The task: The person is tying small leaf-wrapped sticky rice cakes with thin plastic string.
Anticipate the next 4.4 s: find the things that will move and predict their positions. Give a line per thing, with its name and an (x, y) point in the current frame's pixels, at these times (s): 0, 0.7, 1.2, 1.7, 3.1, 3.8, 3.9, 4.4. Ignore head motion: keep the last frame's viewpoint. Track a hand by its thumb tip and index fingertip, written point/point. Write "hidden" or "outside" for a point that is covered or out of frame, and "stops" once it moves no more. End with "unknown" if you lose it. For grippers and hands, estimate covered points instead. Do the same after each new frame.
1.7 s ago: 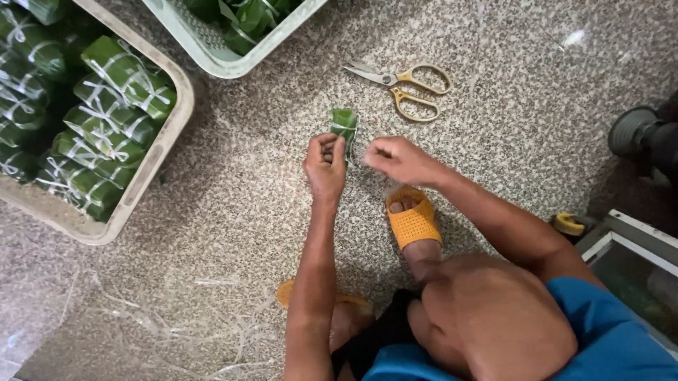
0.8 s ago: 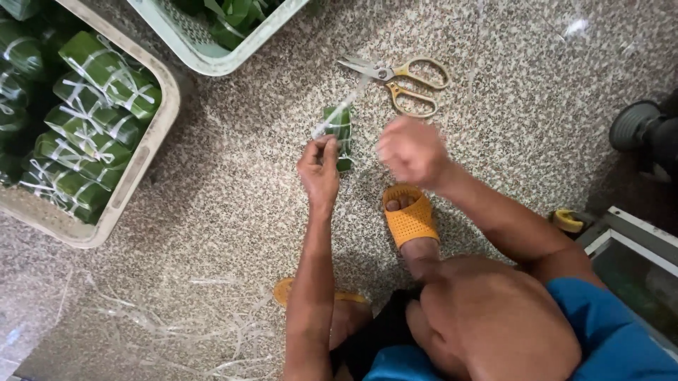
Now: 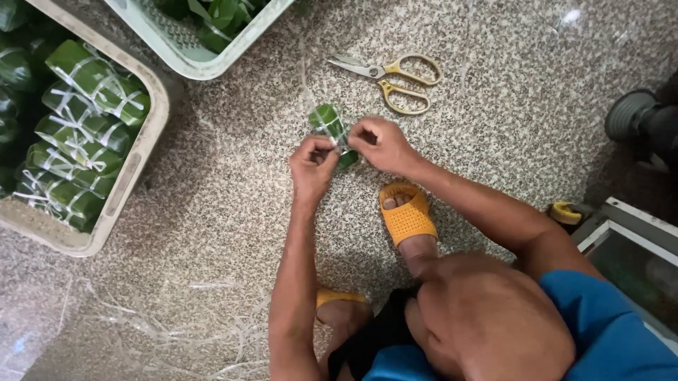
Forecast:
thin plastic string: (339, 141) (321, 132) (335, 139) (346, 140) (336, 141) stops
left hand: (337, 149)/(334, 146) (329, 146)/(329, 144) (323, 144)/(321, 142) (342, 142)/(335, 138) (329, 147)/(333, 144) (335, 150)/(335, 147) (336, 151)/(335, 149) (326, 155)/(326, 153)
right hand: (349, 139)/(350, 137) (341, 137)/(347, 135) (358, 135)/(364, 139) (362, 132)/(367, 136) (339, 141)/(343, 143) (340, 148)/(339, 146) (340, 147)/(339, 147) (344, 130)/(345, 132)

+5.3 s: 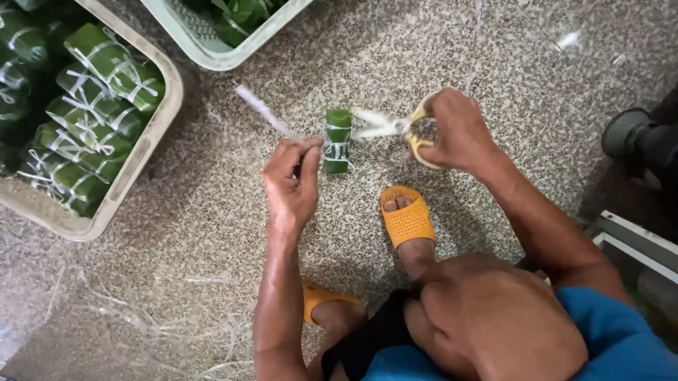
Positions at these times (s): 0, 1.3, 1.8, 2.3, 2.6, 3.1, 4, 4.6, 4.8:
small leaf-wrapped rice cake: (337, 141) (337, 141) (262, 173) outside hidden hidden outside outside outside
yellow-handled scissors: (408, 127) (395, 88) stops
left hand: (313, 149)/(321, 145) (354, 149)/(311, 125) (269, 179)/(268, 150) outside outside outside outside outside outside
right hand: (417, 144)/(423, 118) (485, 38)/(473, 51) (476, 33)/(482, 36) (475, 51)/(483, 53) (469, 48)/(482, 45) (469, 50)/(479, 48) (463, 59)/(468, 55) (467, 61)/(473, 60) (473, 63)/(478, 67)

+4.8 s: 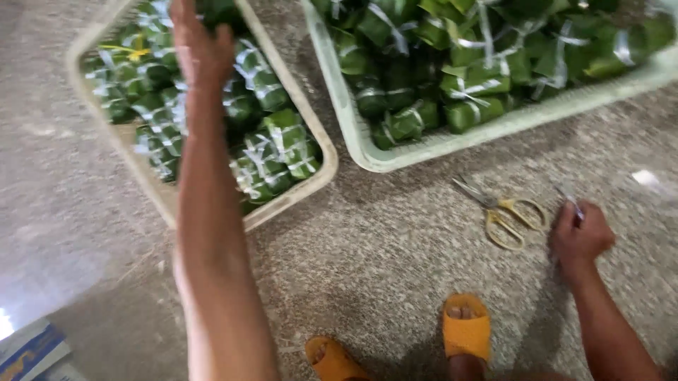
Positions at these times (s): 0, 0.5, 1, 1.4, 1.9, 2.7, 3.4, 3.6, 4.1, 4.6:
thin plastic string: (574, 206) (551, 204) (460, 278) (443, 322) (454, 282) (450, 291) (443, 289) (444, 290) stops
left hand: (223, 30)/outside (415, 236)/(424, 226) (430, 244)/(435, 238) (402, 252)/(403, 247) (445, 280)/(439, 255) (449, 284)/(450, 282) (449, 296)/(448, 276) (449, 299)/(449, 281) (441, 287)/(446, 283) (439, 286)/(440, 277)
right hand: (570, 205)/(574, 209) (556, 232)/(556, 234) (473, 285)/(471, 283) (513, 257)/(500, 259) (480, 267)/(469, 265) (460, 277)/(444, 271) (455, 283)/(458, 295) (455, 288)/(456, 301) (452, 289)/(451, 300) (452, 300)/(446, 303)

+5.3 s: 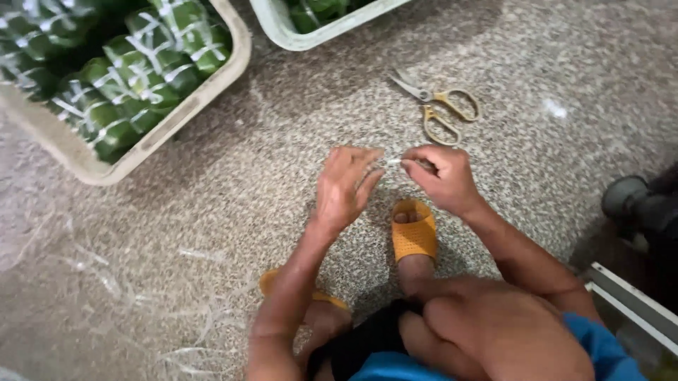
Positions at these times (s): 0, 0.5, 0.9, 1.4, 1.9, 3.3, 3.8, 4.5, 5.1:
thin plastic string: (392, 162) (394, 167) (382, 163) (389, 171) (379, 166) (401, 179) (394, 171) stops
left hand: (382, 166)/(380, 156) (387, 164)/(382, 173) (376, 164)/(381, 165) (387, 174)/(386, 168) (378, 171)/(380, 170) (396, 176)/(396, 173) (386, 168)/(383, 172) (386, 167)/(369, 169) (381, 166)/(376, 171)
right hand: (402, 159)/(401, 156) (400, 166)/(394, 162) (393, 166)/(382, 165) (393, 176)/(389, 178) (388, 175)/(384, 177) (402, 174)/(403, 168) (399, 171)/(397, 168) (396, 169)/(392, 170) (397, 166)/(391, 167)

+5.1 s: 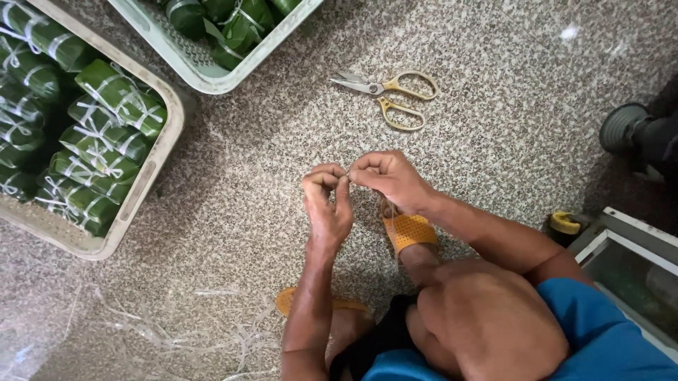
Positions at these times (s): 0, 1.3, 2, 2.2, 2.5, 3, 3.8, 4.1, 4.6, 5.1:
thin plastic string: (350, 177) (376, 193) (362, 184) (367, 169) (355, 180) (341, 181) (348, 186) (347, 209) (359, 196) (356, 190)
left hand: (339, 177)/(333, 184) (347, 182)/(350, 181) (350, 191)/(344, 192) (314, 191)/(313, 198) (350, 189)/(349, 183) (329, 174)/(338, 175) (346, 188)/(355, 189) (352, 206)/(356, 201) (354, 195)/(358, 193) (347, 188)/(348, 188)
right hand: (350, 174)/(345, 177) (358, 176)/(354, 183) (363, 184)/(360, 188) (374, 163)/(371, 169) (363, 175)/(363, 178) (350, 189)/(344, 170) (354, 187)/(352, 190) (354, 208)/(355, 210) (364, 196)/(365, 199) (355, 183)/(353, 184)

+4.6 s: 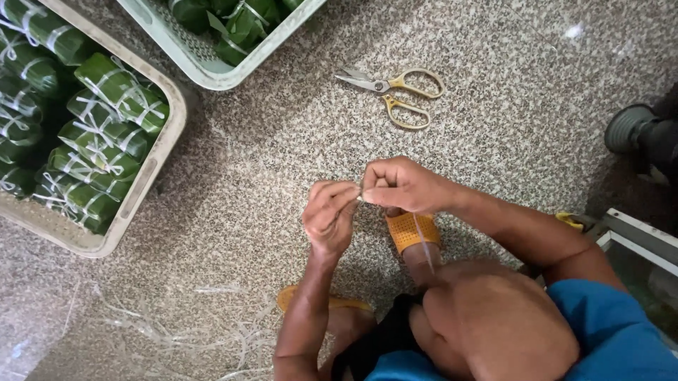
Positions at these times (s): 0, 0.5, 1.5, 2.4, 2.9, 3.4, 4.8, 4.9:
thin plastic string: (362, 197) (360, 191) (357, 185) (394, 222) (404, 168) (423, 148) (359, 172) (363, 167)
left hand: (358, 196)/(361, 194) (350, 188)/(351, 188) (345, 181)/(345, 179) (268, 168)/(284, 173) (392, 214)/(402, 217) (378, 209)/(395, 214) outside outside
right hand: (368, 197)/(369, 201) (359, 184)/(357, 184) (358, 181)/(354, 183) (385, 169)/(382, 173) (417, 112)/(409, 115) (442, 96)/(439, 94) (354, 168)/(346, 178) (359, 166)/(351, 177)

